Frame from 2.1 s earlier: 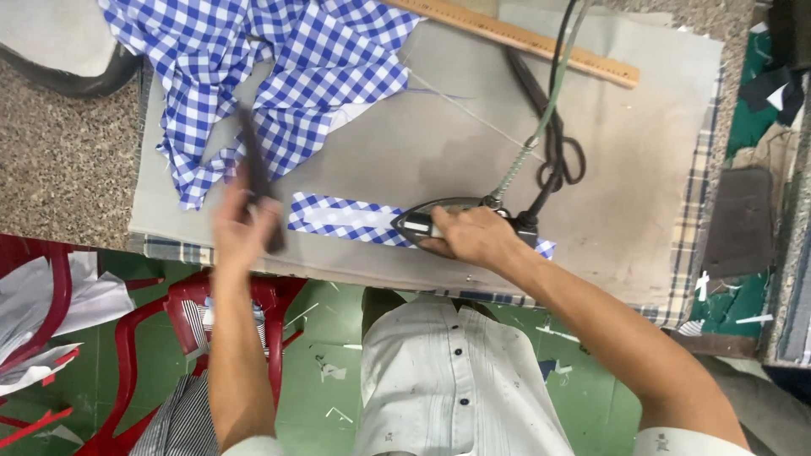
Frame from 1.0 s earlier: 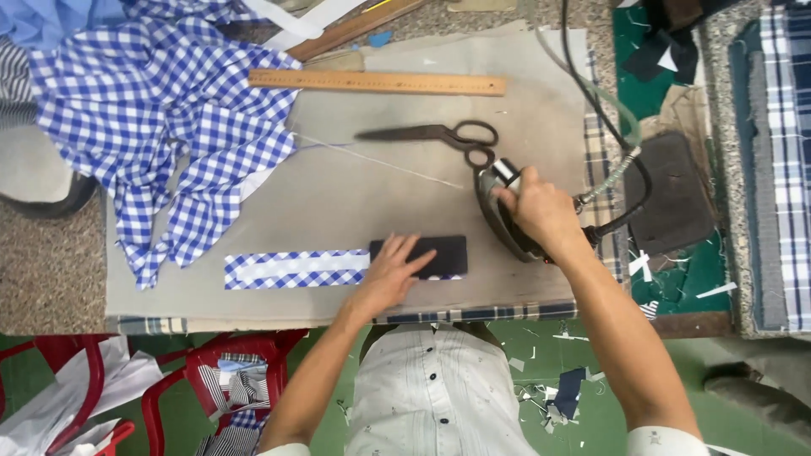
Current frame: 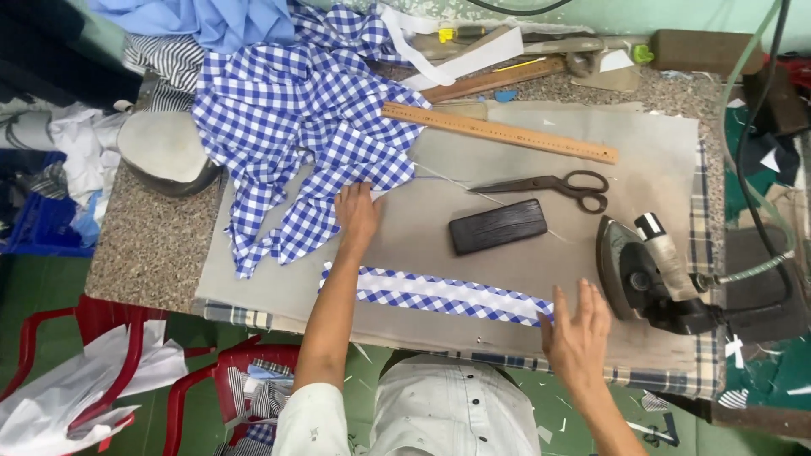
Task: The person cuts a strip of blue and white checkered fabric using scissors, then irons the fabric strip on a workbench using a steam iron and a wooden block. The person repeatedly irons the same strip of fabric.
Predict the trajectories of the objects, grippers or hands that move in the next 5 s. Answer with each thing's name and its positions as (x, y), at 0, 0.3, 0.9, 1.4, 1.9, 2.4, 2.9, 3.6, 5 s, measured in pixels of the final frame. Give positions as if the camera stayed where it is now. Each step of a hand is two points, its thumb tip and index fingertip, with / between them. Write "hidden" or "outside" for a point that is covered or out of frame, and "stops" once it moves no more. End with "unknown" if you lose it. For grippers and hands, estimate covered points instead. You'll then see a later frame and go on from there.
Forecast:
large blue checkered fabric: (304, 133) (299, 132) (299, 154) (295, 137) (284, 122) stops
white interfacing strip: (382, 203) (392, 207) (488, 277) (564, 278) (532, 299) (549, 328) (501, 336) (466, 313) (433, 290)
left hand: (380, 199)/(368, 186) (394, 217)/(382, 222) (470, 292)/(467, 268) (243, 171)/(241, 172) (427, 280)/(432, 278) (381, 239)/(351, 215) (456, 375)/(448, 373) (413, 309)/(415, 287) (414, 308)/(405, 281)
right hand: (541, 312)/(558, 287) (528, 317)/(547, 295) (494, 270)/(490, 267) (596, 292)/(586, 286) (521, 303)/(522, 294) (541, 321)/(540, 314) (550, 316)/(546, 311) (523, 315)/(521, 311) (424, 320)/(429, 297)

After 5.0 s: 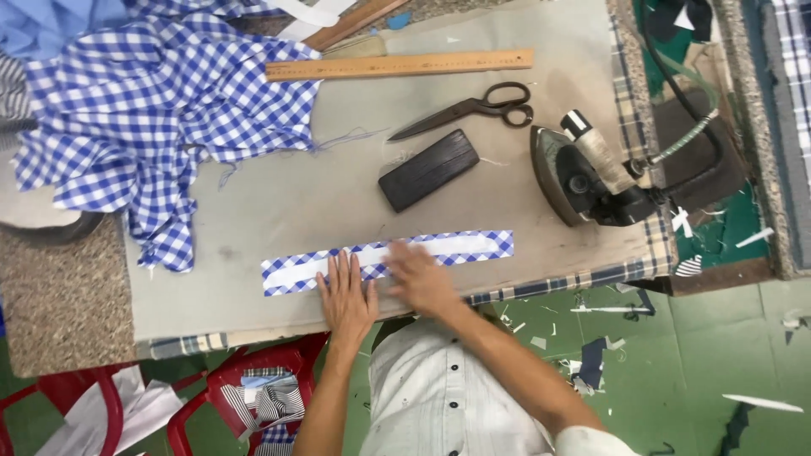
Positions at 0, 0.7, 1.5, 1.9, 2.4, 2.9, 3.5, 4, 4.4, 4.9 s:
steam iron: (587, 174) (587, 174) (587, 174) (587, 174) (587, 174) (587, 174) (587, 174) (587, 174) (589, 173) (588, 221)
left hand: (372, 280)/(356, 256) (376, 280)/(363, 254) (425, 280)/(412, 250) (427, 279)/(413, 249) (472, 282)/(462, 248) (435, 279)/(420, 248) (347, 290)/(322, 265) (331, 323)/(319, 301) (335, 256)/(325, 248) (508, 277)/(487, 241)
right hand: (385, 290)/(384, 265) (373, 304)/(375, 264) (440, 258)/(441, 252) (491, 269)/(496, 270) (548, 303)/(555, 311) (460, 280)/(463, 246) (462, 276)/(462, 246) (513, 234)/(511, 215) (573, 145)/(597, 138) (587, 234)/(579, 199)

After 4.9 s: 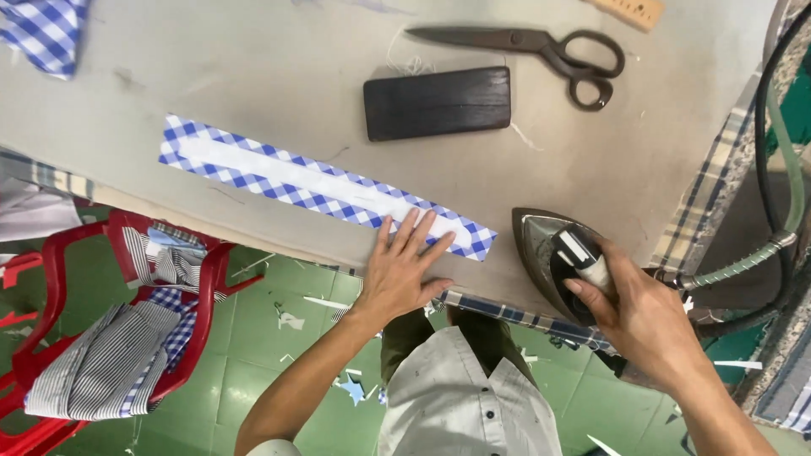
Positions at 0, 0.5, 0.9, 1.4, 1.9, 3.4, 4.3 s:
steam iron: (583, 269) (566, 287) (545, 281) (534, 277) (533, 278) (524, 272) (520, 270)
left hand: (456, 283)/(455, 230) (456, 284)/(453, 230) (457, 283)/(453, 230) (456, 284)/(452, 229) (384, 256)/(365, 226) (439, 276)/(434, 223) (319, 239)/(305, 220)
right hand: (574, 289)/(591, 240) (553, 308)/(580, 269) (530, 307)/(559, 266) (507, 297)/(544, 273) (510, 300)/(547, 280) (499, 298)/(533, 269) (600, 353)/(558, 298)

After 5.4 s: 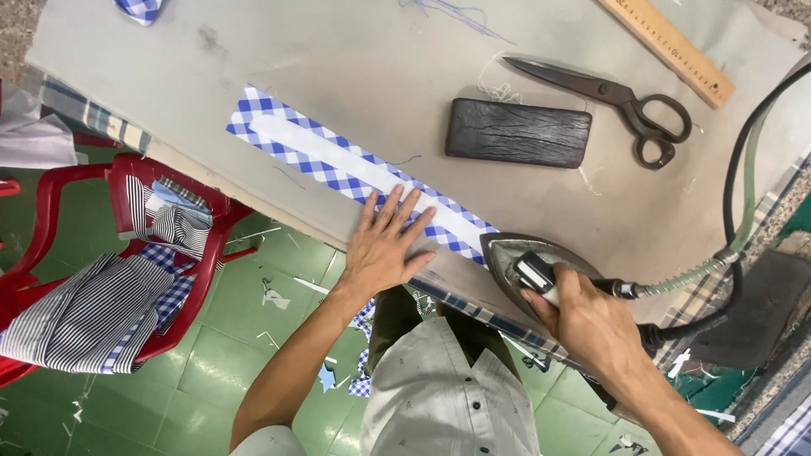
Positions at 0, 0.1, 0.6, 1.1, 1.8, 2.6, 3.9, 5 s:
steam iron: (555, 282) (546, 274) (522, 254) (522, 253) (469, 221) (457, 214) (534, 271) (449, 213)
left hand: (437, 255)/(436, 205) (437, 253)/(436, 209) (357, 201)/(331, 168) (370, 216)/(366, 168) (370, 216)/(363, 165) (303, 160)/(295, 109) (390, 222)/(379, 171) (196, 190)/(200, 180)
right hand: (529, 297)/(556, 272) (518, 289)/(545, 265) (497, 271)/(522, 247) (506, 274)/(525, 243) (440, 242)/(472, 214) (428, 229)/(459, 204) (510, 289)/(542, 277) (413, 232)/(444, 202)

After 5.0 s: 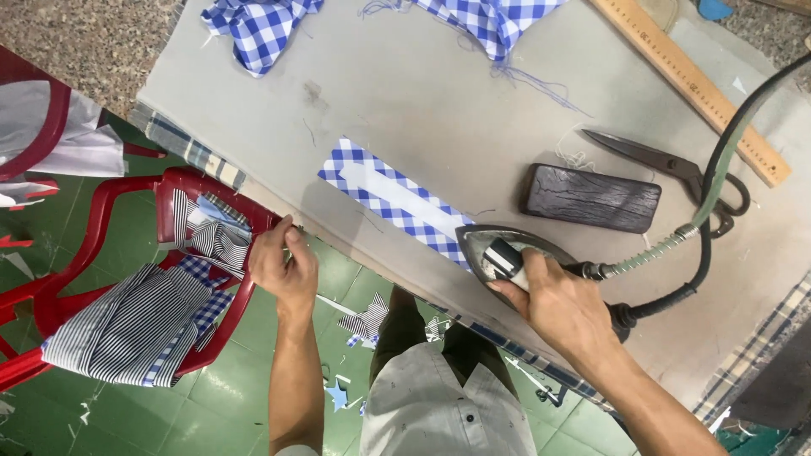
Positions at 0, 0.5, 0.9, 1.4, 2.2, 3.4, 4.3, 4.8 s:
steam iron: (526, 270) (520, 268) (523, 267) (523, 267) (516, 264) (496, 249) (473, 237) (473, 234)
left hand: (291, 232)/(293, 222) (360, 256)/(360, 247) (376, 240)/(361, 217) (389, 236)/(377, 207) (440, 216)/(436, 210) (402, 236)/(397, 190) (379, 229)/(367, 184) (387, 228)/(380, 180)
right hand: (496, 288)/(525, 261) (508, 316)/(536, 268) (535, 353)/(545, 297) unknown

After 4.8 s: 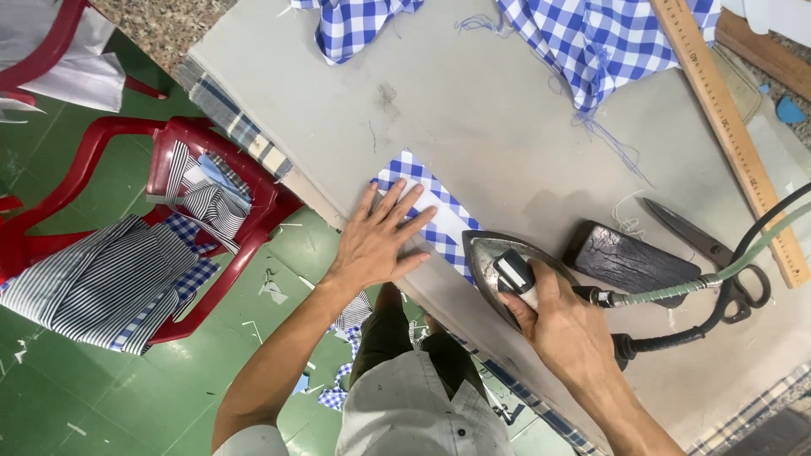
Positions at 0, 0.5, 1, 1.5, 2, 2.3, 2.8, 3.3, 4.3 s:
steam iron: (526, 284) (517, 274) (516, 279) (506, 263) (497, 256) (487, 245) (485, 244) (480, 237) (464, 225)
left hand: (434, 255)/(438, 206) (424, 239)/(419, 196) (410, 231)/(405, 184) (418, 234)/(415, 184) (418, 234)/(411, 187) (414, 230)/(402, 184) (410, 231)/(410, 185) (411, 229)/(408, 182) (406, 229)/(401, 185)
right hand: (505, 300)/(536, 261) (495, 282)/(524, 254) (567, 354)/(554, 305) (484, 271)/(518, 241) (477, 263)/(509, 232) (467, 248)/(501, 227) (463, 249)/(496, 219) (464, 241)/(496, 221) (439, 234)/(475, 206)

